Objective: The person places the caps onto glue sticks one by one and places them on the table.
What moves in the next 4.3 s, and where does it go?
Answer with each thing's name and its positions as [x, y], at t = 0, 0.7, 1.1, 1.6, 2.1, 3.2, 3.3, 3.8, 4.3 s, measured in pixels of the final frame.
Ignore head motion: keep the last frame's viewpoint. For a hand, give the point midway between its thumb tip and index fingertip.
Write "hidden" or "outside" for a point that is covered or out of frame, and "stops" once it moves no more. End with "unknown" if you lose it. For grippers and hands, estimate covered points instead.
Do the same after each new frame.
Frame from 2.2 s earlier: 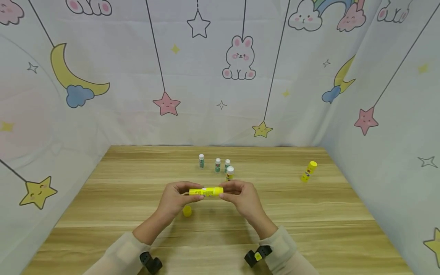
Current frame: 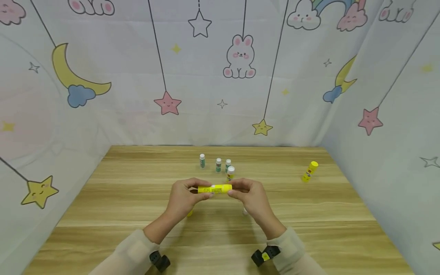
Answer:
yellow glue stick: [215, 189] [225, 185] [232, 185] [246, 181] [258, 178] [292, 178] [294, 178] [300, 177] [300, 176]
left hand: [209, 189] [207, 185] [206, 184] [204, 183] [205, 183] [210, 182] [212, 182] [219, 180] [223, 176]
right hand: [224, 187] [234, 183] [241, 181] [253, 176] [263, 171] [289, 168] [291, 167] [297, 166] [298, 166]

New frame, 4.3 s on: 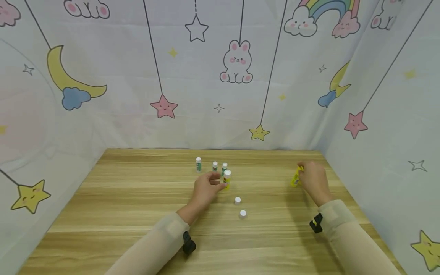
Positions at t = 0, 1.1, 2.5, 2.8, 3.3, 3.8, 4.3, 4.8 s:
yellow glue stick: [227, 180] [229, 180] [225, 177] [222, 176] [209, 178] [194, 181] [184, 181] [179, 181]
left hand: [220, 178] [227, 179] [225, 176] [222, 175] [207, 178] [191, 180] [181, 180] [175, 181]
right hand: [294, 167] [290, 168] [248, 183] [243, 185] [233, 189] [215, 199] [187, 211] [173, 217]

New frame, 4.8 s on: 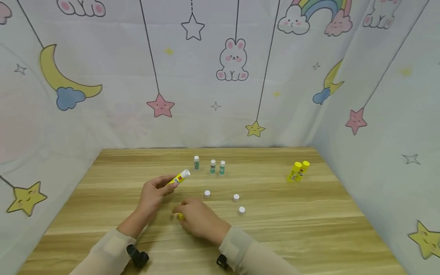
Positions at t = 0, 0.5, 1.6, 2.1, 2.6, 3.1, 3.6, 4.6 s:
yellow glue stick: [179, 178] [178, 183] [181, 185] [185, 186] [188, 187] [191, 188] [193, 188] [194, 190]
yellow glue stick cap: [181, 216] [185, 213] [204, 194] [211, 188] stops
left hand: [174, 178] [174, 183] [177, 184] [181, 183] [184, 185] [186, 186] [188, 187] [190, 188]
right hand: [174, 214] [180, 214] [202, 191] [209, 186] stops

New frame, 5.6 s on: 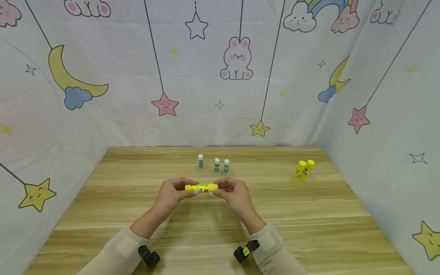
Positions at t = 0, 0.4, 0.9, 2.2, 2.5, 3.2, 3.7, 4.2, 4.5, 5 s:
yellow glue stick: [199, 189] [201, 189] [202, 189] [209, 186] [214, 185] [243, 176] [275, 170] [286, 172] [288, 173] [290, 174]
yellow glue stick cap: [214, 187] [214, 187] [215, 188] [221, 185] [226, 184] [253, 173] [280, 163] hidden hidden hidden
left hand: [196, 186] [197, 187] [197, 187] [199, 185] [197, 184] [195, 181] [193, 180] [191, 178] [189, 176] [189, 173]
right hand: [210, 186] [211, 186] [211, 187] [217, 183] [222, 182] [249, 170] [274, 162] [285, 161] [287, 162] [290, 167]

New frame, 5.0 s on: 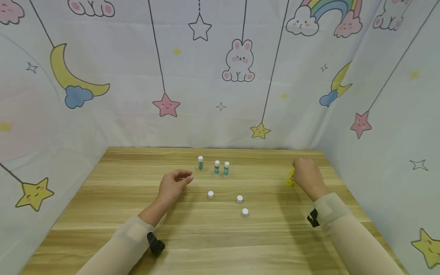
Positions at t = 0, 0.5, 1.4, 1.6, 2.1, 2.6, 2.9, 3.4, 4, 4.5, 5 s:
small teal glue stick: [201, 163] [201, 163] [201, 163] [201, 163] [201, 163] [200, 162] [201, 162] [200, 162] [202, 162] [202, 166] [199, 173]
left hand: [189, 174] [190, 169] [195, 163] [196, 162] [197, 162] [198, 162] [198, 162] [198, 161] [200, 162] [201, 165] [197, 172]
right hand: [291, 170] [285, 169] [251, 188] [247, 190] [241, 193] [239, 197] [239, 197] [238, 197] [239, 198] [239, 201] [236, 204]

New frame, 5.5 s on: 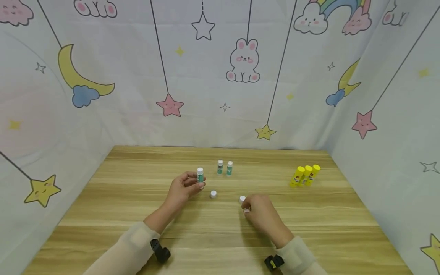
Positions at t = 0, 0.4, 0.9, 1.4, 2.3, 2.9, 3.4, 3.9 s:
small teal glue stick: [200, 176] [201, 180] [199, 184] [199, 187] [202, 190] [204, 191] stops
small white cap: [246, 211] [244, 212] [242, 208] [235, 203] [230, 195] [229, 195] [228, 193] [225, 193]
left hand: [199, 179] [199, 182] [198, 186] [197, 189] [197, 191] [198, 190] stops
right hand: [240, 209] [238, 211] [236, 207] [230, 202] [226, 193] [224, 194] [224, 192] [222, 192]

